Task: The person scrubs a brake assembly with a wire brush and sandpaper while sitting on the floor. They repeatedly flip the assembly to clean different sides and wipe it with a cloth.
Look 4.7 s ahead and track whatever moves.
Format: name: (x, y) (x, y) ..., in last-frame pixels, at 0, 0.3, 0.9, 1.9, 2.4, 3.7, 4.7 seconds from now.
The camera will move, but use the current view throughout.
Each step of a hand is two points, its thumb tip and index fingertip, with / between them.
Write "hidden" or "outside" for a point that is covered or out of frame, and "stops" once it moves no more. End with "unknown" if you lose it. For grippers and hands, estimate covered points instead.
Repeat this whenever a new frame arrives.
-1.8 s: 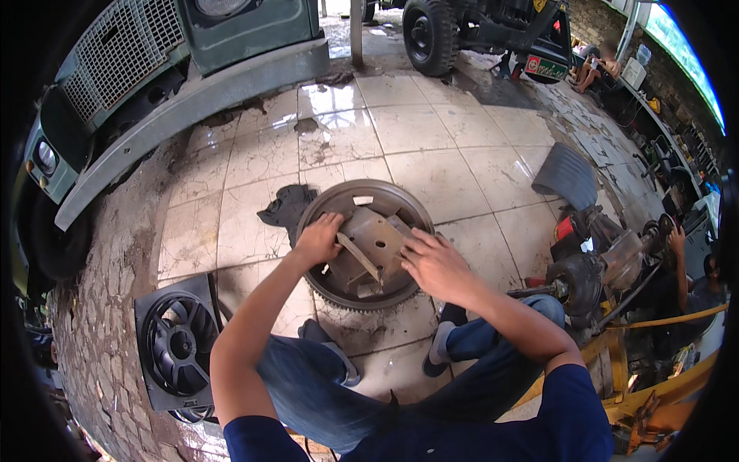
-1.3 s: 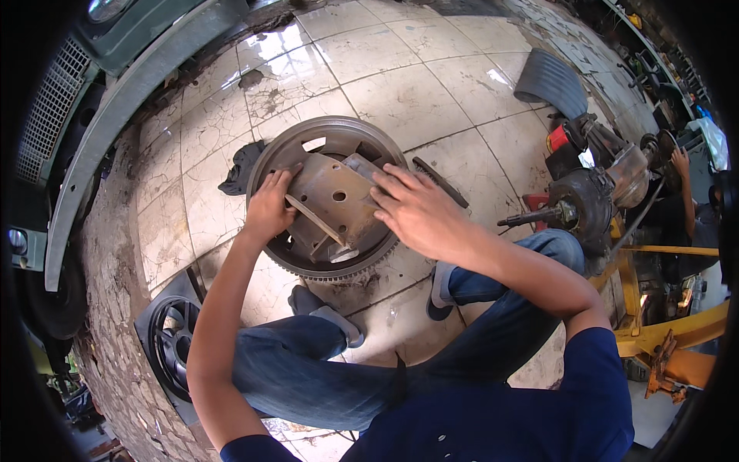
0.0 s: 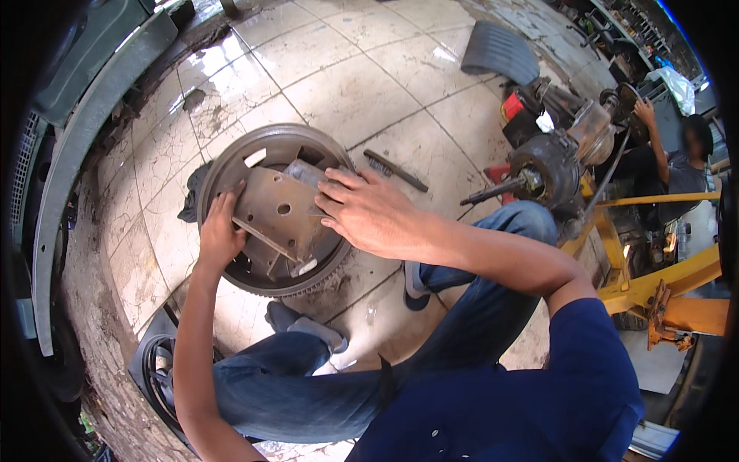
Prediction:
red sandpaper piece with grey backing: (320, 206) (325, 203) (327, 204) (327, 198) (338, 205) (332, 192) (323, 195)
left hand: (240, 225)/(238, 182) (248, 224)/(244, 181) (253, 225)/(245, 187) stops
right hand: (329, 223)/(323, 198) (335, 219)/(327, 194) (338, 218)/(330, 194) (338, 209)/(329, 187) (354, 217)/(341, 195) (343, 205)/(332, 184) (333, 207)/(326, 184)

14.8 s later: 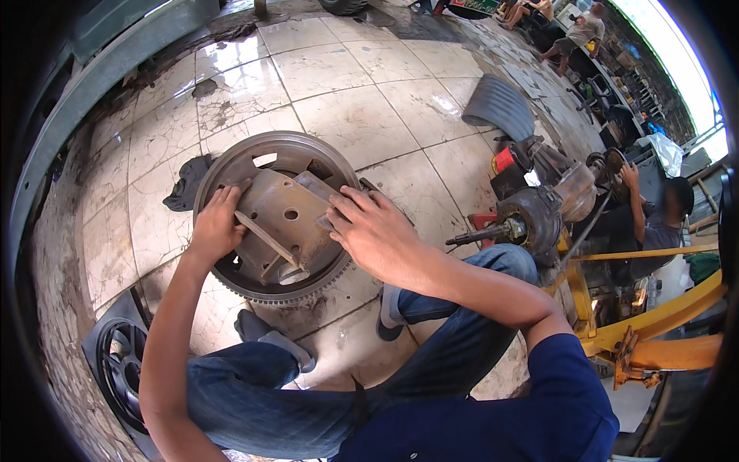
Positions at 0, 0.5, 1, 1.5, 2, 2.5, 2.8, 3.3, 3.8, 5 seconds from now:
red sandpaper piece with grey backing: (327, 221) (324, 214) (333, 218) (330, 210) (335, 217) (327, 201) (358, 186) (344, 196) (332, 213) hidden
left hand: (238, 225)/(244, 182) (239, 223)/(244, 181) (246, 222)/(245, 183) (244, 221)/(243, 185) (246, 218)/(246, 183) (244, 219)/(245, 180) (243, 223)/(248, 180) (239, 214)/(237, 180) (273, 198)/(288, 191) (339, 218)/(334, 181)
right hand: (335, 237)/(333, 211) (336, 229)/(333, 206) (342, 231)/(338, 209) (341, 223)/(336, 202) (345, 228)/(339, 207) (340, 211)/(337, 193) (363, 187)/(361, 179) (353, 208)/(345, 200) (342, 227)/(332, 211) (335, 220)/(317, 208)

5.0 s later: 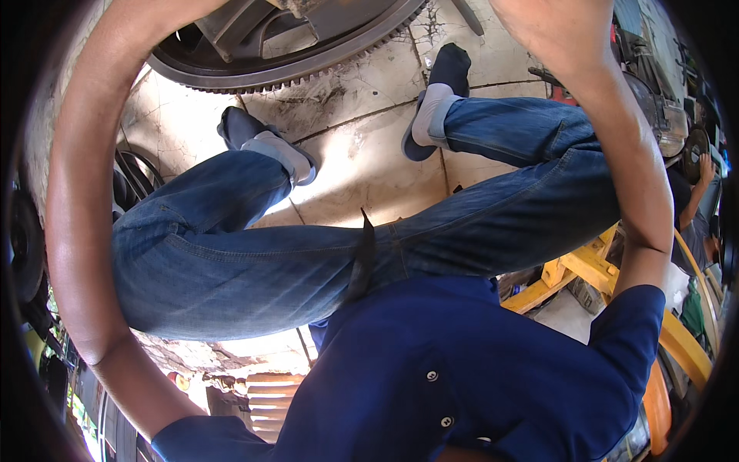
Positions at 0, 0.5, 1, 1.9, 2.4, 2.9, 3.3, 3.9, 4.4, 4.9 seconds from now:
wire brush with wooden handle: (464, 12) (464, 12) (464, 12) (464, 12) (464, 12) (464, 12) (464, 12) outside (433, 7) outside

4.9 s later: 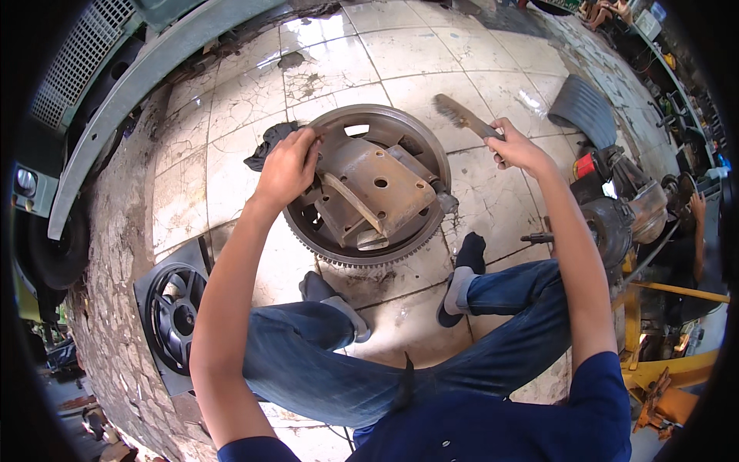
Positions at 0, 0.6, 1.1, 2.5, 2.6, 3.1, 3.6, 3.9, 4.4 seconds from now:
wire brush with wooden handle: (473, 121) (400, 198) (416, 152) (369, 158) (376, 189) (362, 183) (353, 168) (420, 224) (405, 220)
left hand: (313, 144)/(320, 132) (303, 162)/(301, 150) (292, 159)/(292, 147) (313, 180)/(324, 149) (306, 189)/(320, 157) (301, 135)/(302, 121) (297, 123)/(298, 116) (278, 130)/(279, 121) (271, 115)/(283, 111)
right hand: (486, 138)/(489, 133) (439, 238)/(424, 194) (431, 170)/(412, 139) (382, 174)/(384, 151) (407, 217)/(402, 183) (389, 215)/(382, 180) (371, 195)/(368, 164) (455, 274)/(445, 232) (442, 274)/(434, 234)

